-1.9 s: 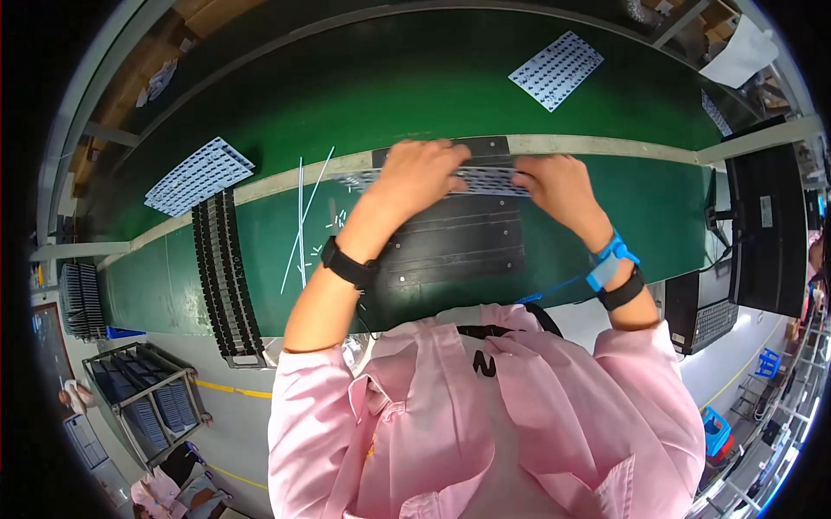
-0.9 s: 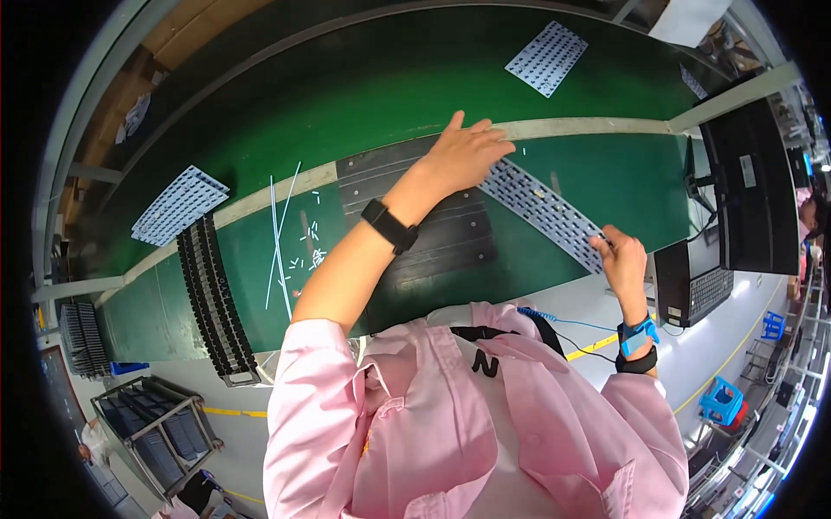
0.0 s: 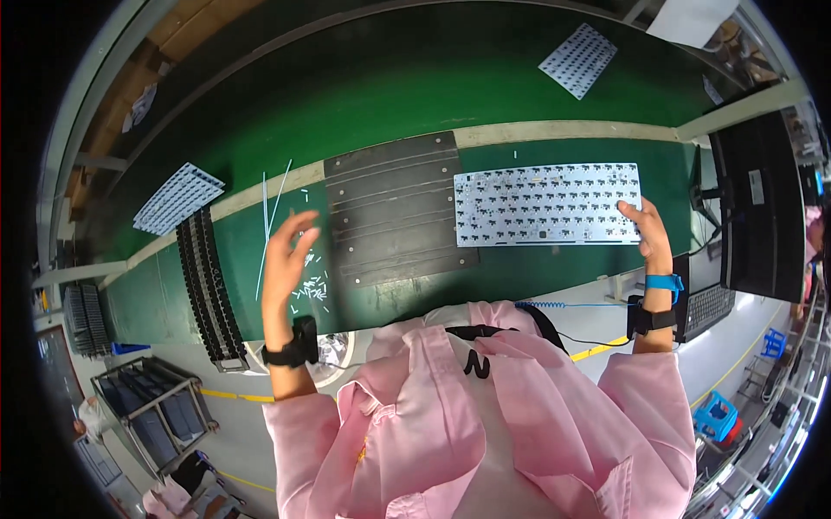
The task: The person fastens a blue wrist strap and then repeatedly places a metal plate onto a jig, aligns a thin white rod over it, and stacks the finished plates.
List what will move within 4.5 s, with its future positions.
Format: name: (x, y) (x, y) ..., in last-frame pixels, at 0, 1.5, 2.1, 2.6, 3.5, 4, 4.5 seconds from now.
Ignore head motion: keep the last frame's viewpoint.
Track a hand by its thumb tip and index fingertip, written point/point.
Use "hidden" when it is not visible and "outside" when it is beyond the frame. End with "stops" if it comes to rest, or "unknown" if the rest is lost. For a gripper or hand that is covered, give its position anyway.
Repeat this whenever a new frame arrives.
white perforated keyboard plate: (549, 205) (482, 190) (494, 171) (402, 184) (370, 178) (372, 184) (375, 160)
left hand: (321, 232)/(320, 215) (403, 303)/(390, 274) (366, 287)/(362, 271) (263, 218)/(259, 201) (335, 187)/(338, 180) (337, 192)/(338, 185) (342, 154)/(341, 137)
right hand: (622, 204)/(617, 193) (548, 179)/(543, 169) (565, 165)/(560, 151) (479, 162)/(475, 150) (421, 163)/(423, 161) (421, 172)/(423, 169) (405, 135)/(410, 120)

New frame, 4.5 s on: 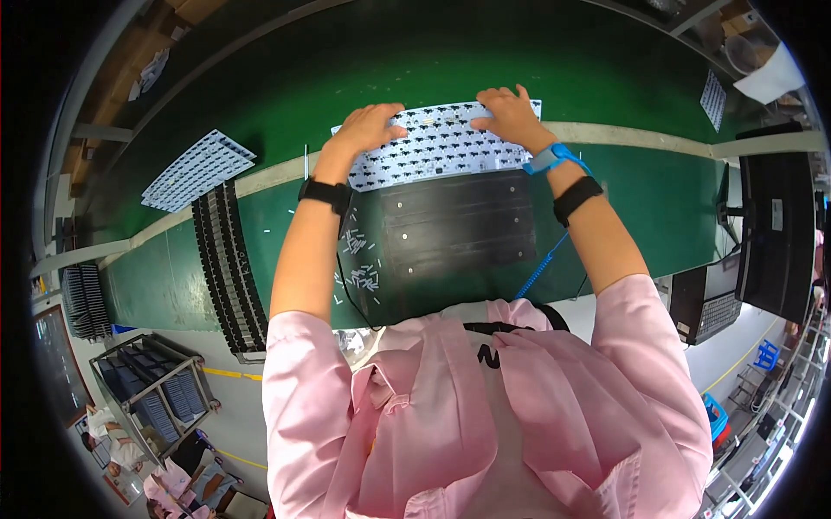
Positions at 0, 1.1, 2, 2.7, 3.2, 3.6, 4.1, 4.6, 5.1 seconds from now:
white perforated keyboard plate: (439, 143) (457, 150) (417, 177) (421, 147) (477, 65) (544, 53) stops
white perforated keyboard plate: (197, 171) (197, 171) (197, 171) (197, 171) (197, 171) (202, 175) (224, 143) (476, 163) (578, 173)
left hand: (406, 133)/(402, 114) (306, 249)/(302, 251) (378, 179)/(372, 171) (381, 136)/(378, 122) (244, 115)/(234, 92) (190, 200)/(180, 177) (192, 171)/(191, 162) (430, 169)/(429, 145) (377, 180)/(372, 154)
right hand: (474, 121)/(480, 105) (534, 156)/(557, 147) (464, 164)/(475, 155) (462, 119)/(467, 105) (531, 84)/(538, 93) (557, 84)/(565, 87) (598, 110)/(595, 102) (546, 165)/(559, 159) (641, 189)/(650, 185)

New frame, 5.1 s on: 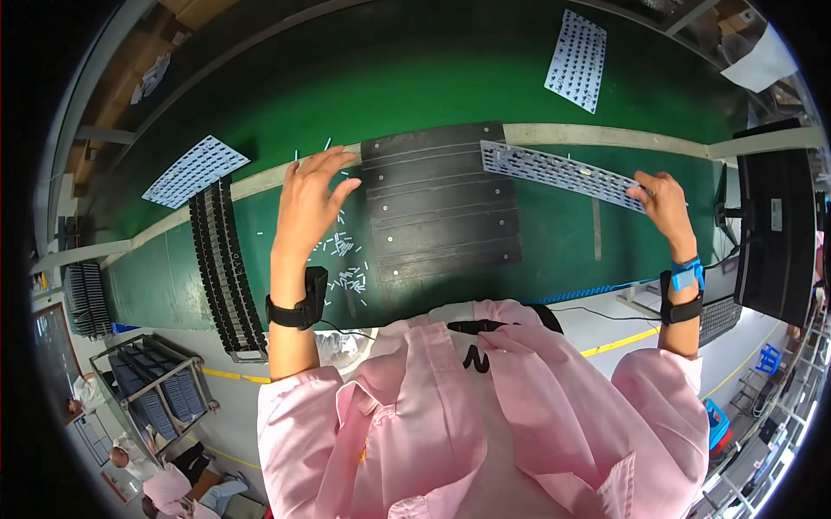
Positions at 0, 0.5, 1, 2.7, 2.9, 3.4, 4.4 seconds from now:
white perforated keyboard plate: (567, 174) (428, 179) (423, 167) (482, 128) (465, 125) (390, 167) (380, 167)
thin white rod: hidden hidden hidden (406, 183) (399, 179) (268, 229) (264, 233)
left hand: (360, 182)/(355, 156) (359, 182)/(355, 149) (386, 170)/(385, 162) (346, 196)/(343, 194) (331, 195)/(334, 191) (290, 262)/(277, 257) (357, 185)/(359, 173)
right hand: (632, 188)/(641, 184) (485, 176)/(492, 168) (471, 156)/(473, 150) (563, 139)/(570, 140) (554, 141)/(561, 138) (453, 147)/(462, 138) (438, 165)/(447, 158)

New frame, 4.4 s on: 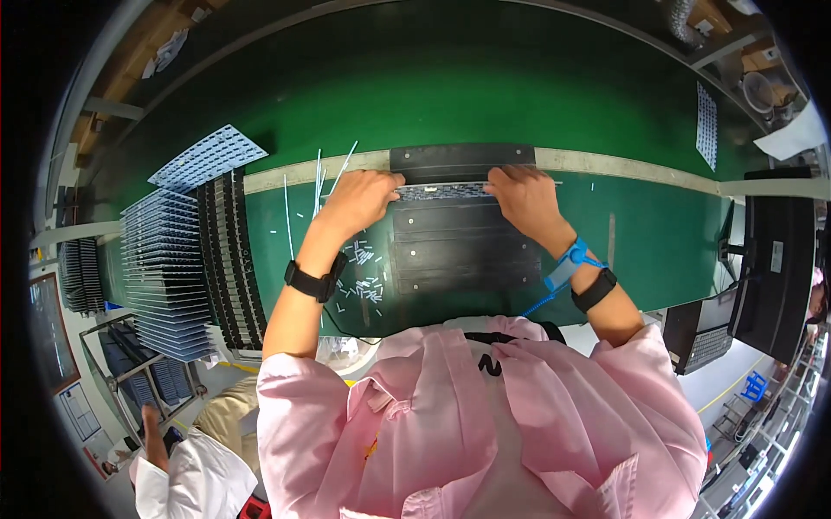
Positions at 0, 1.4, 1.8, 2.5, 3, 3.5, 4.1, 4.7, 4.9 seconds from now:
white perforated keyboard plate: (444, 192) (582, 115) stops
white perforated keyboard plate: (208, 157) (212, 173) (286, 124) (459, 176) (451, 168) (447, 162) (438, 160) stops
left hand: (397, 194)/(399, 181) (197, 177)/(194, 154) (277, 129)/(281, 125) (405, 172)/(405, 163) (398, 169)/(397, 164) (396, 162)/(390, 159) (386, 162)/(384, 159) stops
right hand: (488, 185)/(499, 179) (588, 75)/(588, 67) (552, 104)/(544, 88) (514, 164)/(516, 161) (504, 162)/(509, 158) unknown

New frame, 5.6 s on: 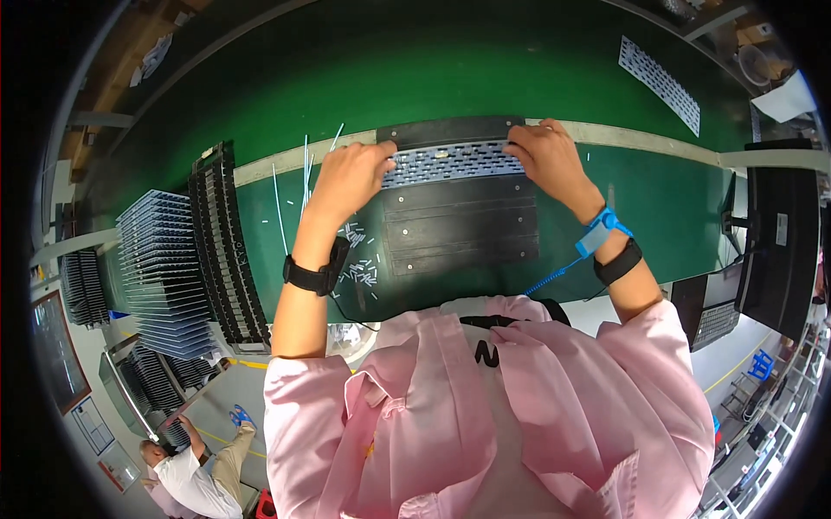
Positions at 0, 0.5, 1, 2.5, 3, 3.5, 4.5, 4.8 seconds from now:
white perforated keyboard plate: (449, 163) (441, 171) (432, 174) (409, 164) (399, 165) (402, 168) (495, 38) (591, 51)
left hand: (393, 161)/(386, 157) (388, 172)/(386, 167) (387, 177)/(384, 170) (282, 258)/(270, 242) (360, 163)/(360, 154) (361, 174)/(357, 169) (247, 211)/(234, 202) (222, 282)/(211, 282)
right hand: (510, 146)/(518, 143) (505, 157)/(515, 155) (500, 162)/(509, 160) (493, 144)/(499, 138) (468, 144)/(472, 142) (471, 155)/(479, 151) (556, 50)/(558, 52) (569, 38)/(570, 30)

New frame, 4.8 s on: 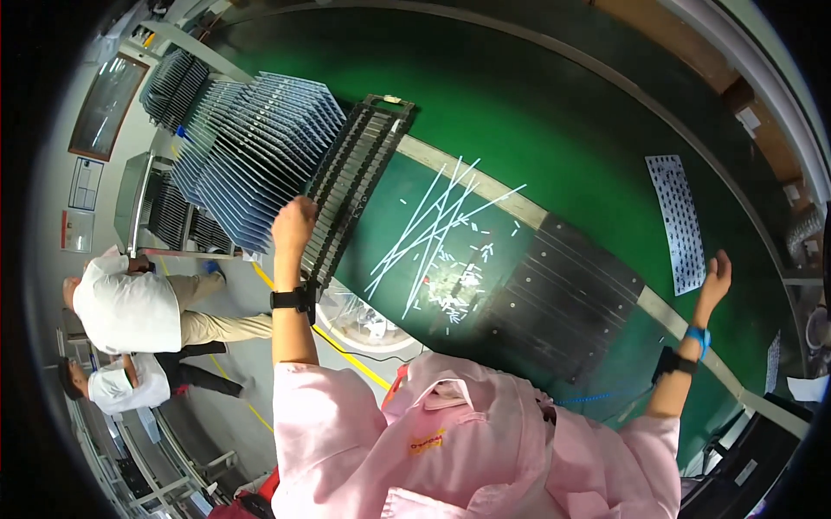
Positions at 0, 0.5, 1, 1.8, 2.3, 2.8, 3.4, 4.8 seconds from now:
empty black slotted rack: (351, 188) (349, 191) (296, 274) hidden hidden hidden hidden hidden
black rack full of white plates: (266, 158) (266, 158) (266, 158) (266, 158) (266, 158) (307, 148) (316, 163) (348, 170)
left hand: (318, 209)/(307, 199) (313, 273)/(317, 272) (255, 360)/(246, 347) unknown
right hand: (716, 259)/(721, 252) (652, 313)/(648, 314) (621, 323)/(617, 320) (611, 344)/(606, 343) (567, 309)/(566, 308) (539, 341)/(543, 335) (527, 350)/(531, 341) (539, 363)/(540, 354)

